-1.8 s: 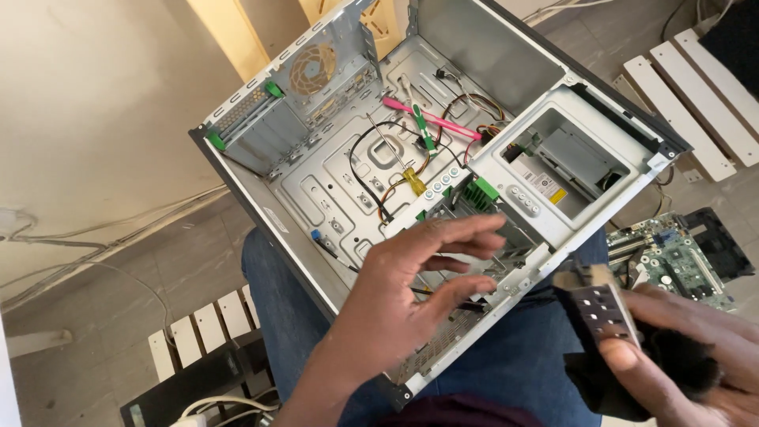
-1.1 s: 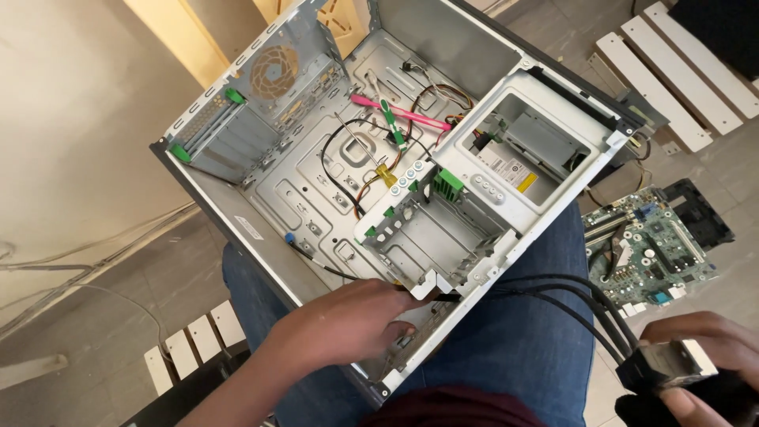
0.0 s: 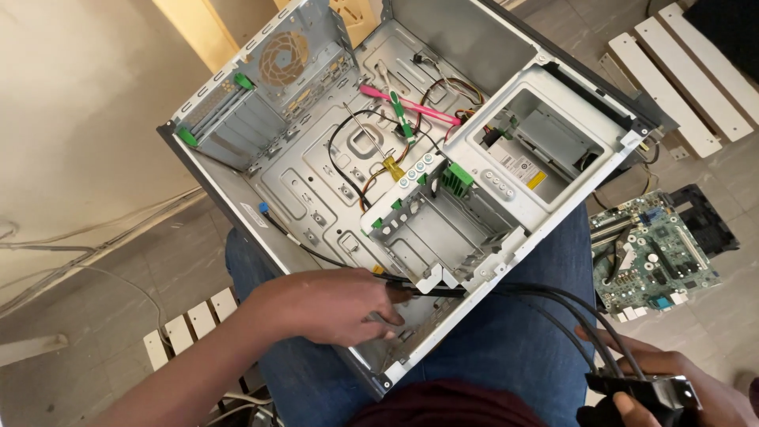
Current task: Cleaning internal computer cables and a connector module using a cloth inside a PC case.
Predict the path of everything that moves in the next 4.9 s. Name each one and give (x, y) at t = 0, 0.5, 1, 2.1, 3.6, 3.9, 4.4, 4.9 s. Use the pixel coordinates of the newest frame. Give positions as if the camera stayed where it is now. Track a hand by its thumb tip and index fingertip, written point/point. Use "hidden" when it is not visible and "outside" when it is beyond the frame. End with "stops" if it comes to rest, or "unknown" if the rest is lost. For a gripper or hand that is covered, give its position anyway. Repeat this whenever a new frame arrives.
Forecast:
connector module with black cables: (551, 297) (408, 291) (399, 292) (394, 289) (411, 299) (332, 280) (326, 273) (338, 280)
black cleaning cloth: (611, 416) (554, 382) (546, 382) (537, 368) (511, 351) (521, 352) (521, 346) (515, 341)
left hand: (394, 333)/(398, 332) (384, 311)/(367, 293) (380, 311)/(387, 285) (357, 301)/(359, 303) (403, 321)/(384, 308) (392, 310)/(414, 312) (404, 305)/(407, 310) (394, 329)/(400, 314)
right hand: (615, 380)/(601, 358) (555, 347)/(537, 341) (548, 350)/(533, 336) (552, 318)/(559, 286) (504, 294)/(518, 273) (514, 293)/(505, 269) (515, 285)/(505, 278) (509, 284)/(514, 274)

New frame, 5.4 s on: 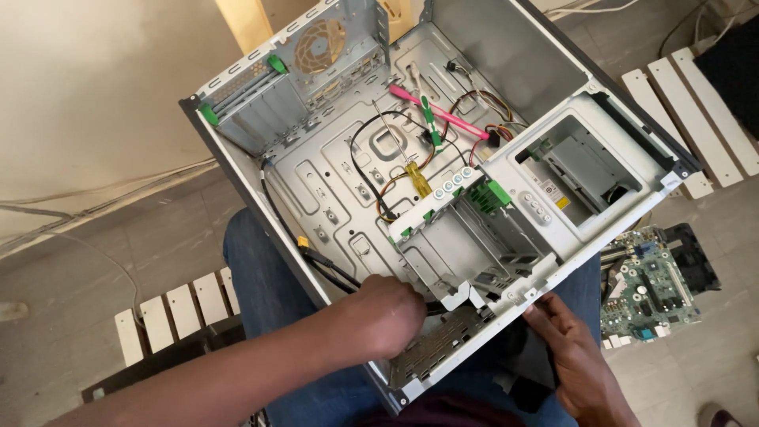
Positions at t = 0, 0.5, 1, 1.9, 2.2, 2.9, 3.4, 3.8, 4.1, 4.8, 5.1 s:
connector module with black cables: (342, 278) (364, 290) (376, 283) (374, 279) (377, 279) (373, 284) (371, 284) (356, 278) (344, 272) (404, 299) (400, 298)
black cleaning cloth: (524, 365) (521, 367) (518, 370) (513, 364) (512, 364) (510, 372) stops
left hand: (382, 329)/(384, 336) (426, 345)/(431, 348) (472, 350)/(467, 333) (500, 338)/(495, 325) (492, 346)/(506, 315) (497, 353)/(502, 320) (483, 352)/(481, 333) (459, 327)/(446, 319) (396, 330)/(379, 335) (355, 297)/(371, 293) (390, 302)/(372, 300)
right hand: (529, 307)/(520, 288) (519, 313)/(509, 291) (519, 318)/(520, 297) (509, 324)/(503, 312) (506, 318)/(495, 297) (507, 324)/(511, 302) (517, 327)/(510, 308) (518, 328)/(515, 311) (506, 334)/(513, 316) (506, 333)/(517, 290) (507, 332)/(518, 290)

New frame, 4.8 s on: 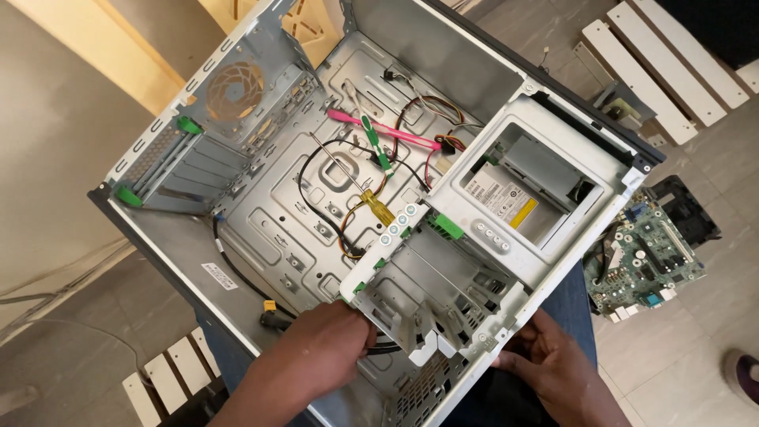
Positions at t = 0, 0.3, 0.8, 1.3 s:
left hand: (325, 357)/(339, 354) (365, 351)/(347, 352) (377, 377)/(364, 354) (381, 369)/(364, 346)

